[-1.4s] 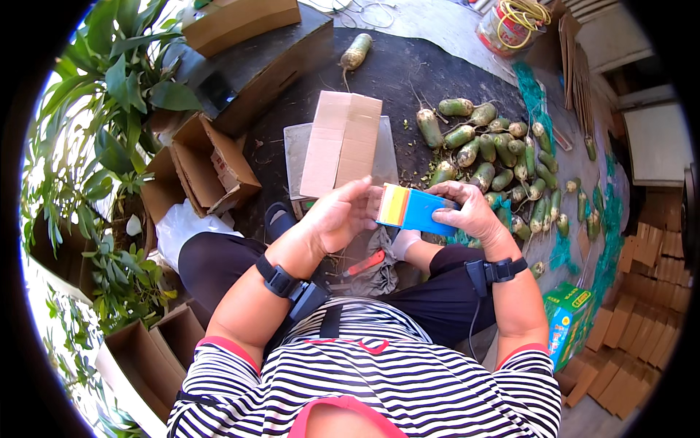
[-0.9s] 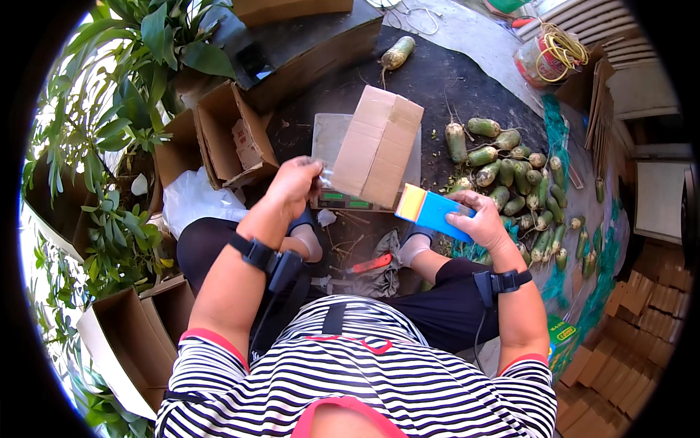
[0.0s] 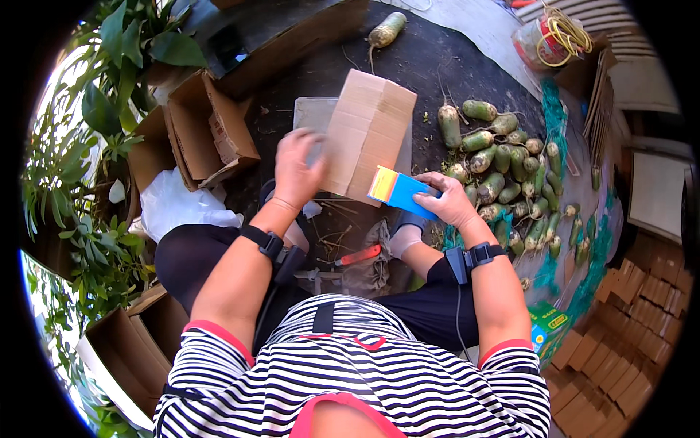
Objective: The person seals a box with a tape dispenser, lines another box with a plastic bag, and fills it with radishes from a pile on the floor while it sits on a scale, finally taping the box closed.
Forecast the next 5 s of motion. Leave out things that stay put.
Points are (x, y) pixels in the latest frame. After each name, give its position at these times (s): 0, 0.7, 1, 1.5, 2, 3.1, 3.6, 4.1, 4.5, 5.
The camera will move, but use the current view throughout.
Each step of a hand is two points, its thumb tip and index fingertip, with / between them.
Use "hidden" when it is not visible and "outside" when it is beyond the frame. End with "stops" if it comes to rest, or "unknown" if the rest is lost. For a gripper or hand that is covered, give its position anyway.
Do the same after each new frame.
blue and yellow tape dispenser: (401, 192) (447, 209) (383, 187) (390, 229) (453, 116) (430, 230) (396, 197) (383, 137) (373, 139) (377, 137)
closed brown cardboard box: (367, 136) (362, 137) (364, 134) (362, 135) (352, 133) (373, 141) stops
left hand: (321, 156)/(320, 136) (336, 198)/(363, 149) (333, 196)/(358, 149) (343, 181)/(318, 124) (316, 186)/(324, 188) (375, 182)/(399, 202) (345, 172)/(351, 174) (265, 137)/(270, 141) (314, 144)/(313, 149) (314, 149)/(309, 150)
right hand: (417, 199)/(415, 180) (458, 214)/(459, 200) (393, 193)/(398, 188) (361, 225)/(358, 205) (411, 98)/(409, 91) (452, 240)/(446, 214) (414, 202)/(412, 179) (390, 131)/(394, 115) (378, 135)/(385, 119) (386, 131)/(392, 118)

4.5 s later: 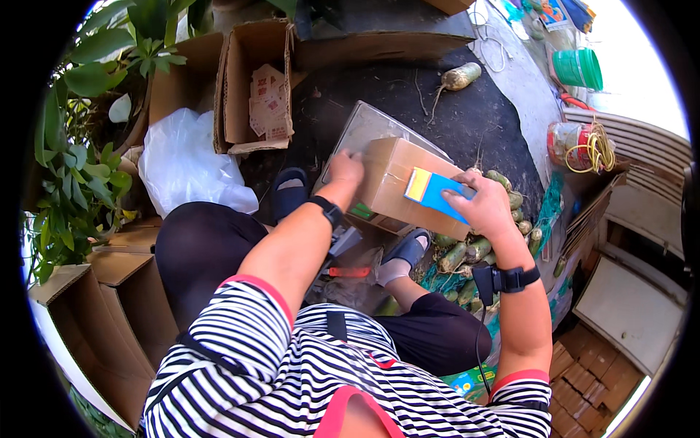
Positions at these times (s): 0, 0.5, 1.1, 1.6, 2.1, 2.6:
blue and yellow tape dispenser: (439, 194) (441, 192) (438, 195) (485, 221) (490, 222) (485, 224)
closed brown cardboard box: (413, 186) (417, 186) (414, 188) (431, 193) (452, 200) (481, 207)
left hand: (359, 153)/(353, 156) (362, 162)/(356, 159) (362, 140)/(357, 141) (398, 152)/(387, 115) (412, 162)/(428, 132) (459, 193)/(471, 172)
right hand: (448, 195)/(456, 181) (453, 194)/(460, 183) (447, 194)/(455, 181) (493, 225)/(496, 211) (497, 225)/(498, 212) (492, 228)/(489, 215)

